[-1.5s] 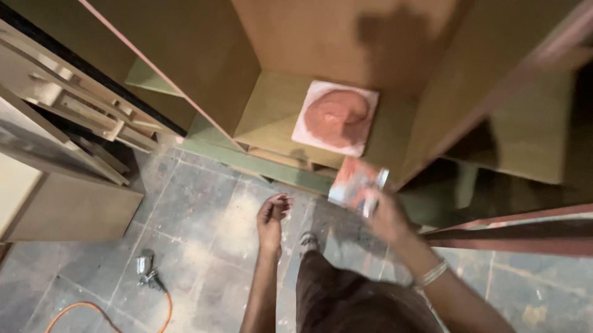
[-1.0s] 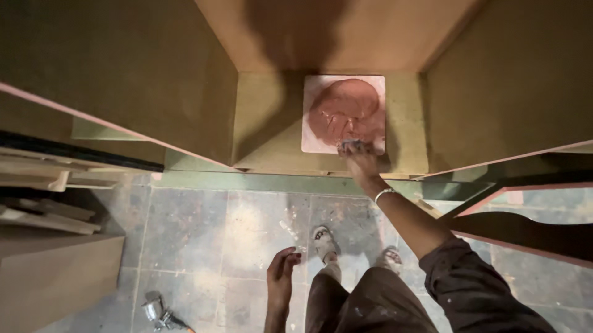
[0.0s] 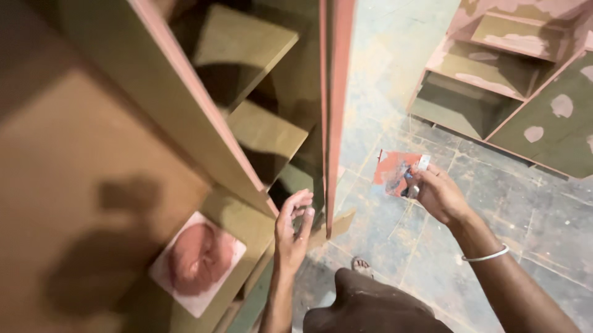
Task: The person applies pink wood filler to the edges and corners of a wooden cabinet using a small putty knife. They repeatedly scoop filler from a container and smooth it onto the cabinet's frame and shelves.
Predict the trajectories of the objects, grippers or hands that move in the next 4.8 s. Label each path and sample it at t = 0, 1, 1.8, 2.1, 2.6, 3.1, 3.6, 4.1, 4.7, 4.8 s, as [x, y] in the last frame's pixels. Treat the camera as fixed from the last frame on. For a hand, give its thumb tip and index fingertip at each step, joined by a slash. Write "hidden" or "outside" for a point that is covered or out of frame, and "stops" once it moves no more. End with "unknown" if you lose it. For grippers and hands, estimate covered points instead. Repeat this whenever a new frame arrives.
small putty knife blade: [398, 173] [361, 10] outside outside [338, 65] [332, 153] [351, 194] [348, 197] [352, 195] [353, 193]
cabinet door with wavy cutout: [337, 102] [239, 94] [293, 67] [294, 72] [274, 78] [261, 96] [273, 151] [329, 237] [339, 246] [335, 235]
left hand: [310, 210]/[306, 192] [332, 212]/[314, 200] [341, 214]/[318, 190] [339, 215]/[318, 192] [336, 219]/[315, 199] [342, 226]/[323, 204] [362, 236]/[335, 215] [367, 253]/[353, 246] [371, 252]/[362, 251] [375, 243]/[367, 240]
right hand: [418, 171]/[407, 170] [376, 20]/outside outside outside [329, 95]/[326, 69] [330, 164]/[325, 146] [356, 191]/[352, 195] [351, 199]/[351, 195] [355, 199]/[355, 193] [357, 198]/[357, 192]

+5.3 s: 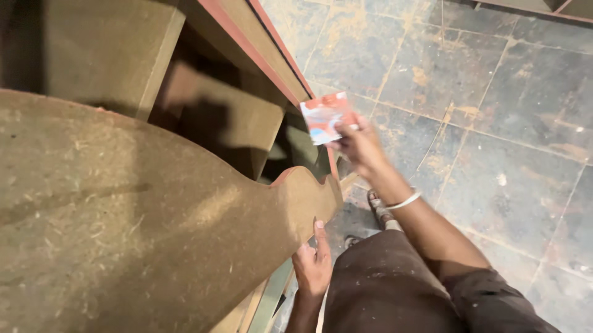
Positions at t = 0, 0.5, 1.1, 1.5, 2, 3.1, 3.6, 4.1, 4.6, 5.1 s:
small putty knife blade: [328, 117] [357, 145] [332, 125] [339, 145] [347, 163] [356, 161] [388, 193] [400, 190] [407, 172] [417, 167]
cabinet door with wavy cutout: [185, 222] [258, 274] [311, 259] [296, 266] [258, 309] [314, 280] [314, 280] [325, 238] [376, 207] [389, 204]
left hand: [319, 225]/[315, 215] [327, 244]/[316, 234] [336, 259]/[327, 251] [336, 246]/[324, 234] [315, 232]/[285, 241] [356, 242]/[337, 260] [412, 199]/[405, 198] [418, 198]/[409, 194] [423, 183]/[411, 178] [430, 177]/[426, 172]
right hand: [339, 128]/[339, 113] [362, 153]/[349, 140] [339, 131]/[336, 126] [341, 147]/[339, 147] [354, 170]/[350, 172] [364, 152]/[354, 163] [379, 159]/[367, 163] [359, 178]/[340, 173] [370, 103]/[345, 106] [372, 94]/[345, 102]

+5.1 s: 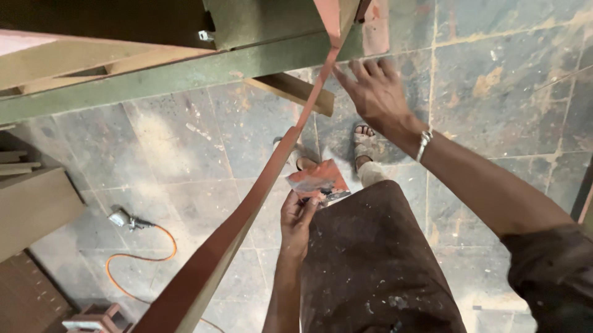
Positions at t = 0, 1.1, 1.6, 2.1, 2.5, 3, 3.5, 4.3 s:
small putty knife blade: [318, 182] [331, 193] [330, 203] [360, 218] [314, 213] outside outside [58, 209]
cabinet door with wavy cutout: [246, 213] [237, 203] hidden hidden hidden hidden hidden hidden
left hand: [317, 199]/[318, 193] [324, 207]/[324, 197] [323, 217]/[322, 196] [332, 221]/[340, 193] [279, 229]/[286, 181] outside outside outside
right hand: [362, 81]/[335, 58] [323, 77]/[329, 36] [330, 103]/[323, 65] [451, 244]/[413, 227] [461, 303]/[375, 323] unknown

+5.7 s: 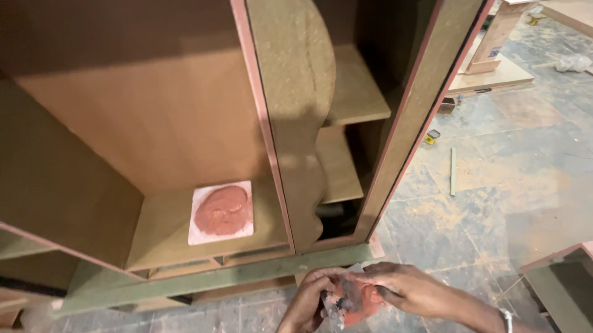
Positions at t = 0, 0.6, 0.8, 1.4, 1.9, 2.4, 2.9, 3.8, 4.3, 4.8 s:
small putty knife blade: [354, 299] outside outside outside [210, 329] [238, 224] [239, 217] [234, 207] [229, 219] [230, 208]
left hand: [332, 286]/[349, 276] outside outside outside outside [197, 310]/[203, 311] [193, 277]/[197, 278] [157, 281]/[163, 282] [158, 296]/[152, 303] [152, 325]/[156, 318]
right hand: [378, 293]/[349, 274] outside outside outside outside [243, 237]/[244, 231] [236, 232]/[237, 232] [229, 216]/[230, 211] [224, 227]/[230, 226] [222, 226]/[232, 218]

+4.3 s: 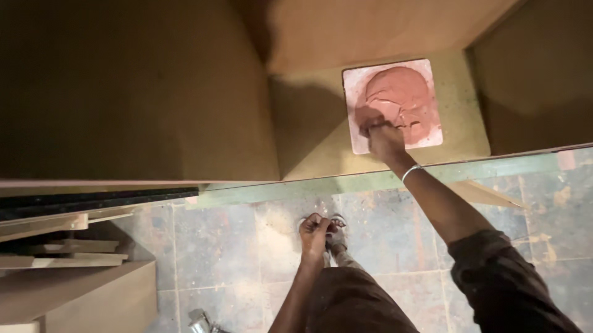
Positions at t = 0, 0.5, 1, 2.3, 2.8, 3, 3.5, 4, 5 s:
small putty knife blade: [375, 125] [382, 111] [372, 110] [284, 230] outside outside outside outside outside
cabinet door with wavy cutout: [83, 213] [83, 213] [83, 213] [83, 213] [83, 213] [83, 213] outside outside outside
left hand: [327, 219]/[327, 228] [315, 240]/[314, 233] [348, 206]/[350, 201] [273, 270]/[273, 256] outside outside outside outside outside
right hand: [371, 135]/[375, 132] [373, 135]/[383, 124] [365, 121]/[371, 117] [302, 237]/[289, 223] outside outside outside outside unknown

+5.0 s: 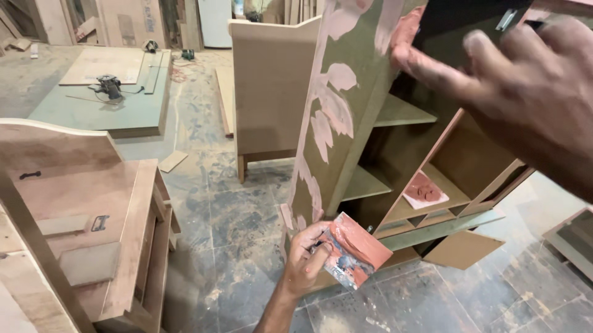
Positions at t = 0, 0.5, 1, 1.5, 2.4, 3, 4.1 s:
small putty knife blade: [354, 251] [360, 250] [367, 254] [364, 259] [330, 264] [344, 280] [313, 307]
cabinet door with wavy cutout: [361, 125] [363, 130] [365, 131] [368, 124] [363, 148] [363, 158] [350, 168]
left hand: [328, 246]/[341, 232] [337, 243]/[349, 232] [343, 249]/[354, 235] [338, 253]/[347, 236] [309, 269]/[316, 241] [324, 290]/[326, 262] [295, 312]/[302, 282]
right hand: [476, 71]/[414, 47] [433, 100]/[384, 75] [441, 91]/[406, 20] [471, 106]/[413, 78] [431, 167]/[382, 164] [388, 224]/[361, 197] [410, 173]/[366, 166]

